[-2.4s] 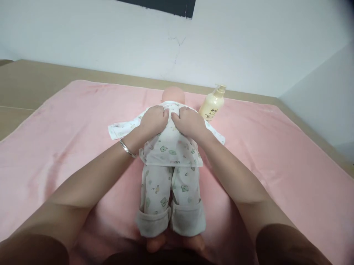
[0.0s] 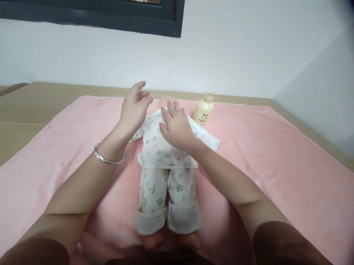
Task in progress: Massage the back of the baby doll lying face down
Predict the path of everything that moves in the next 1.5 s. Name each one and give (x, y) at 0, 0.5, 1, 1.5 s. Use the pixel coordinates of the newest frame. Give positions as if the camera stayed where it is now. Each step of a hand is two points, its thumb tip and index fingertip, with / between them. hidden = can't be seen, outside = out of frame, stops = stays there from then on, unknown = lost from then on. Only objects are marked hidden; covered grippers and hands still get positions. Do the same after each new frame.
left hand: (149, 98)/(146, 83) (172, 80)/(180, 92) (196, 69)/(202, 89) (185, 81)/(206, 85)
right hand: (161, 124)/(160, 111) (200, 90)/(204, 77) (200, 87)/(195, 95) (201, 83)/(197, 97)

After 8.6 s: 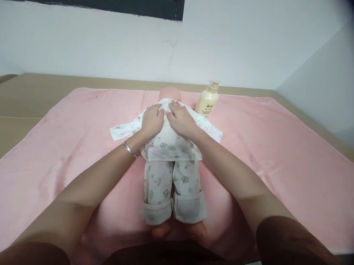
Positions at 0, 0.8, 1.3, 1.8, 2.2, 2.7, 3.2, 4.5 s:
left hand: (161, 110)/(163, 105) (161, 110)/(163, 108) (163, 111)/(165, 116) (164, 111)/(164, 114) (166, 114)/(167, 117) (164, 114)/(166, 119) (166, 110)/(167, 113) (164, 108)/(166, 114)
right hand: (168, 112)/(167, 106) (167, 118)/(173, 106) (172, 107)/(176, 107) (171, 113)/(175, 114) (173, 108)/(177, 117) (171, 110)/(175, 111) (170, 116)/(173, 119) (169, 111)/(171, 111)

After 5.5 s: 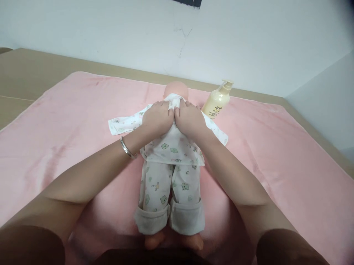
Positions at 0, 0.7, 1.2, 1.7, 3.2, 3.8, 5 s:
right hand: (176, 108)/(179, 105) (173, 113)/(175, 108) (174, 108)/(178, 101) (168, 109)/(176, 102) (171, 107)/(175, 103) (176, 108)/(177, 105) (180, 109)/(179, 115)

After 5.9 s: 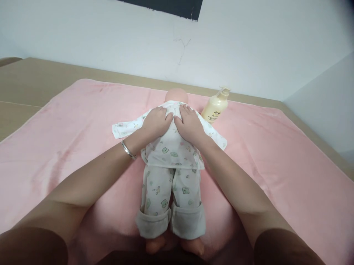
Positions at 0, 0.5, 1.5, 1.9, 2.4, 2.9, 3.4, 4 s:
left hand: (170, 113)/(169, 119) (170, 113)/(170, 117) (172, 115)/(170, 113) (174, 121)/(173, 118) (174, 122)/(175, 114) (169, 113)/(173, 112) (165, 115)/(168, 107) (165, 116)/(168, 108)
right hand: (176, 116)/(179, 108) (176, 116)/(178, 107) (177, 120)/(183, 115) (180, 113)/(182, 112) (180, 113)/(178, 114) (176, 119)/(175, 115) (180, 114)/(178, 101) (171, 118)/(171, 107)

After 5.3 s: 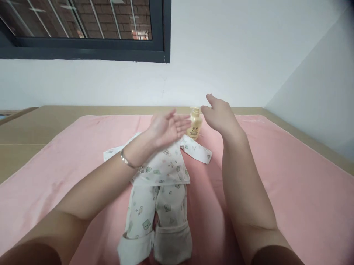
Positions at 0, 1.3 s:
left hand: (177, 111)/(190, 118) (141, 105)/(153, 102)
right hand: (203, 107)/(202, 95) (183, 112)/(191, 114)

